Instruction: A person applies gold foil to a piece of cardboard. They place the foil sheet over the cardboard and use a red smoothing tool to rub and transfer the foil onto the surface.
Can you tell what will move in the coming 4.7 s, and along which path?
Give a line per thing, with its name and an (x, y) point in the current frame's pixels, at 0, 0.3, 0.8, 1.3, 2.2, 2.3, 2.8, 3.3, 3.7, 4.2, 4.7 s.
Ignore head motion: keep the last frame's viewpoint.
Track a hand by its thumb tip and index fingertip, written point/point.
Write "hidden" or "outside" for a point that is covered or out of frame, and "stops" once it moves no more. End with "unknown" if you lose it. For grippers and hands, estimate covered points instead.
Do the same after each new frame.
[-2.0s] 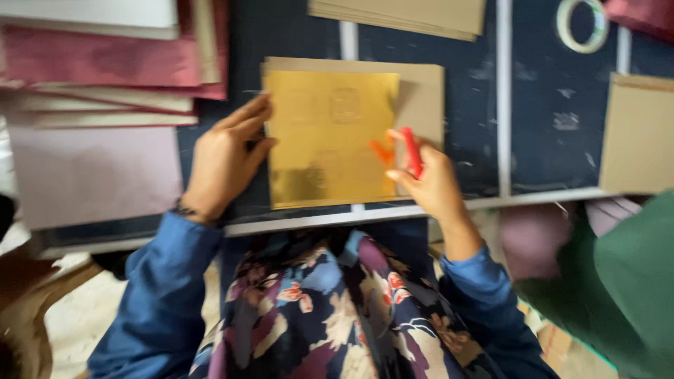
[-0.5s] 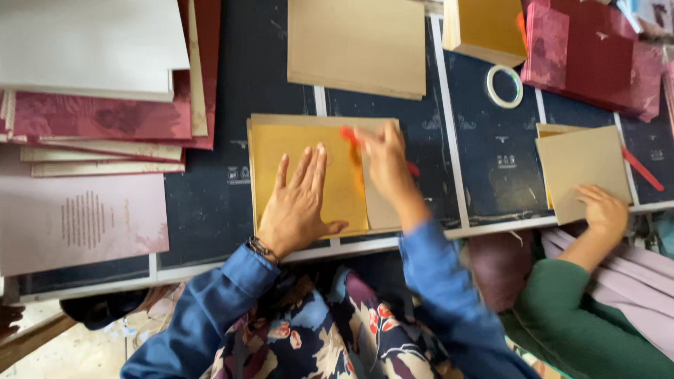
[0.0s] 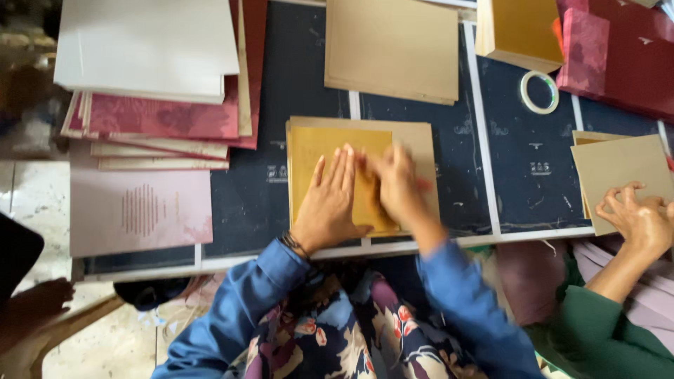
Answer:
red pen-shaped smoothing tool: (394, 172) (390, 202) (414, 208) (410, 208) (328, 209) (327, 163) (342, 181) (339, 173) (339, 173) (339, 171) (332, 211)
left hand: (368, 233)/(354, 155) (329, 232)/(315, 145) (324, 240)/(319, 147) (324, 243)/(320, 149) (299, 238)/(271, 165) (300, 238)/(269, 166) (301, 239)/(282, 168) (303, 238)/(298, 186) (302, 238)/(299, 187) (302, 239)/(298, 187) (300, 232)/(283, 180)
right hand: (379, 170)/(371, 167) (380, 193)/(366, 187) (391, 222)/(388, 186) (390, 223)/(386, 186) (309, 203)/(304, 204) (295, 160)/(312, 166) (311, 180)/(323, 179) (306, 181)/(292, 144) (306, 181)/(291, 145) (307, 180)/(290, 145) (317, 208)/(300, 188)

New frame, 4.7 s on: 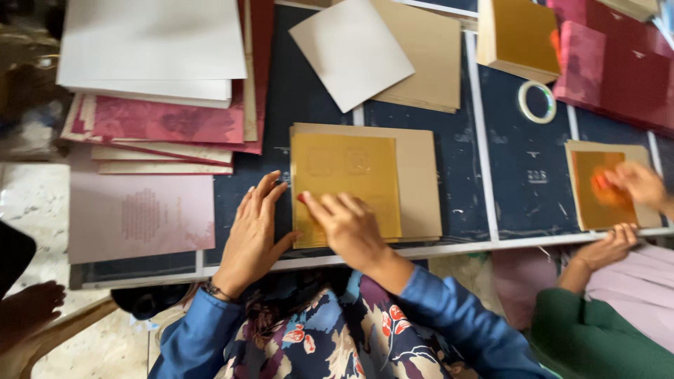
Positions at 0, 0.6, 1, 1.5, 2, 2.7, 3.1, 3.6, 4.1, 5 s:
red pen-shaped smoothing tool: (335, 216) (368, 178) (396, 223) (415, 239) (421, 169) (318, 184) (319, 189) (363, 223) (458, 204) (456, 88)
left hand: (302, 237)/(287, 184) (302, 235)/(300, 189) (301, 236)/(303, 191) (300, 236)/(302, 191) (299, 237)/(300, 191) (300, 237)/(290, 190) (293, 219)/(290, 191) (310, 237)/(300, 188) (306, 243)/(293, 187) (294, 221)/(284, 187)
right hand: (320, 213)/(303, 193) (347, 168)/(347, 150) (382, 218)/(384, 194) (401, 234)/(392, 216) (396, 161)/(384, 153) (328, 131)/(348, 126) (300, 175)/(301, 150) (356, 206)/(356, 205) (452, 203)/(458, 187) (426, 91)/(454, 88)

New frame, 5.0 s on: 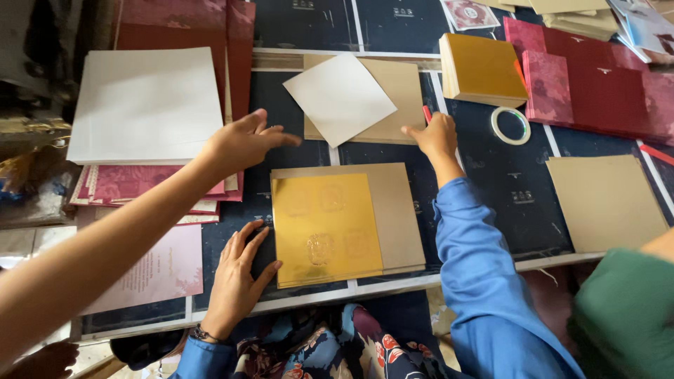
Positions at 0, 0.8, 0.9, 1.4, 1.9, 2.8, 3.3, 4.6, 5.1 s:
red pen-shaped smoothing tool: (431, 123) (432, 113) (437, 115) (466, 158) (445, 248) (420, 234) (433, 241) (410, 245) (410, 238)
gold foil sheet: (339, 98) (339, 94) (339, 92) (333, 54) (241, 99) (340, 175) (367, 188) (340, 213) (331, 215)
tan cardboard sheet: (379, 101) (379, 100) (380, 100) (378, 116) (354, 210) (342, 219) stops
left hand: (279, 263)/(268, 231) (334, 150)/(334, 130) (332, 141)/(333, 131) (283, 49)/(277, 54) (208, 84)/(202, 98) (260, 149)/(265, 147) (276, 201)/(252, 184) (287, 265)/(281, 262) (286, 266)/(281, 261)
right hand: (403, 129)/(430, 123) (403, 129)/(430, 116) (408, 128)/(434, 116) (451, 139)/(451, 128) (424, 235)/(431, 212) (386, 223)/(398, 221) (410, 231)/(418, 228) (384, 236)/(392, 232) (381, 240)/(388, 231)

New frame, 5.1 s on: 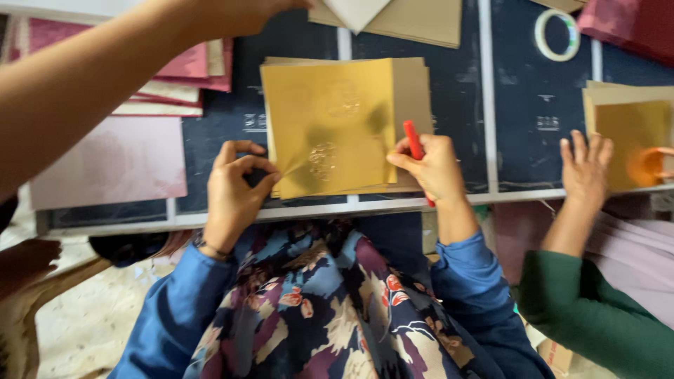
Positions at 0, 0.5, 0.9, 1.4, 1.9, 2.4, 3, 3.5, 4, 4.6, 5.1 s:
red pen-shaped smoothing tool: (419, 160) (408, 152) (406, 153) (403, 152) (410, 152) (411, 152) (409, 159) (406, 160) (449, 176) (449, 180) (463, 150)
left hand: (279, 178)/(272, 172) (278, 178)/(272, 170) (277, 179)/(271, 173) (274, 180)/(265, 168) (274, 150)/(273, 126) (270, 147)/(271, 118) (268, 146)/(270, 115) (266, 146)/(269, 116) (274, 149)/(268, 104) (392, 182)/(387, 114) (371, 189)/(364, 113)
right hand: (386, 159)/(396, 150) (386, 159)/(391, 153) (386, 160)/(391, 155) (386, 160)/(394, 153) (388, 162)/(392, 152) (386, 166)/(387, 138) (387, 176)/(384, 138) (388, 176)/(388, 140) (419, 169)/(439, 153) (416, 172)/(435, 158) (457, 150)/(462, 136)

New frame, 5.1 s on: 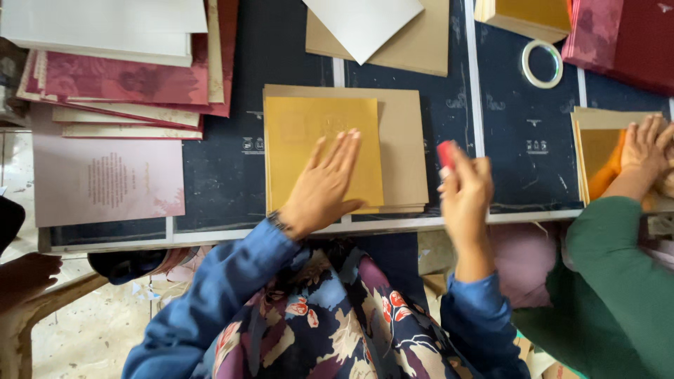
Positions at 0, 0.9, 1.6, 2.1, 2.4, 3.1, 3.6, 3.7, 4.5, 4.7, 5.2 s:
red pen-shaped smoothing tool: (451, 171) (360, 144) (319, 132) (287, 128) (381, 134) (309, 158) (335, 213) (320, 212) (405, 157) (410, 197) (376, 118)
left hand: (364, 207)/(356, 136) (326, 212)/(308, 137) (281, 217)/(250, 141) (277, 218)/(265, 150) (279, 218)/(268, 152) (268, 186)/(264, 141) (307, 168)/(289, 122) (304, 167)/(288, 122) (306, 169)/(290, 123) (309, 170)/(291, 124) (289, 191)/(265, 134)
right hand: (445, 171)/(449, 157) (330, 136)/(335, 137) (290, 124)/(285, 121) (262, 120)/(257, 105) (371, 130)/(378, 107) (304, 150)/(299, 134) (333, 206)/(326, 175) (322, 212)/(307, 180) (380, 148)/(367, 140) (384, 187)/(371, 176) (358, 106)/(354, 95)

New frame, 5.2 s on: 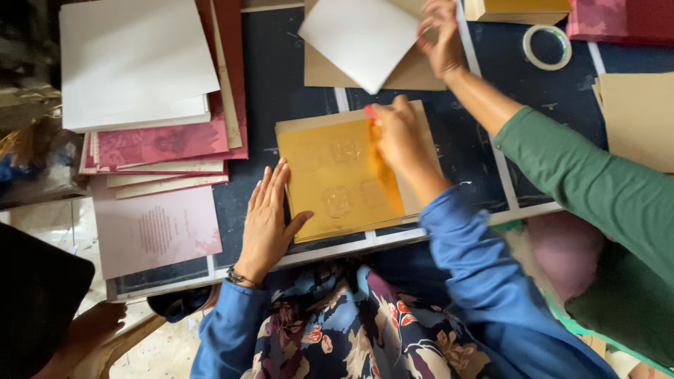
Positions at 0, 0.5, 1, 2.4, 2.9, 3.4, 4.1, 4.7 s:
red pen-shaped smoothing tool: (388, 132) (350, 149) (465, 92) (488, 101) (469, 192) (479, 175) (457, 164) (449, 188)
gold foil sheet: hidden hidden (284, 59) outside hidden hidden (354, 126) (353, 156)
tan cardboard sheet: (384, 51) (384, 51) (384, 51) (392, 53) (365, 164) (366, 166) (363, 179) (363, 179)
left hand: (314, 215)/(285, 166) (315, 216)/(281, 167) (307, 208)/(282, 169) (272, 10)/(270, 7) unknown
right hand: (369, 124)/(363, 114) (330, 127)/(345, 143) (440, 94)/(461, 90) (468, 87)/(477, 82) (447, 180)/(453, 173) (446, 170)/(452, 165) (425, 150)/(432, 151) (418, 181)/(427, 179)

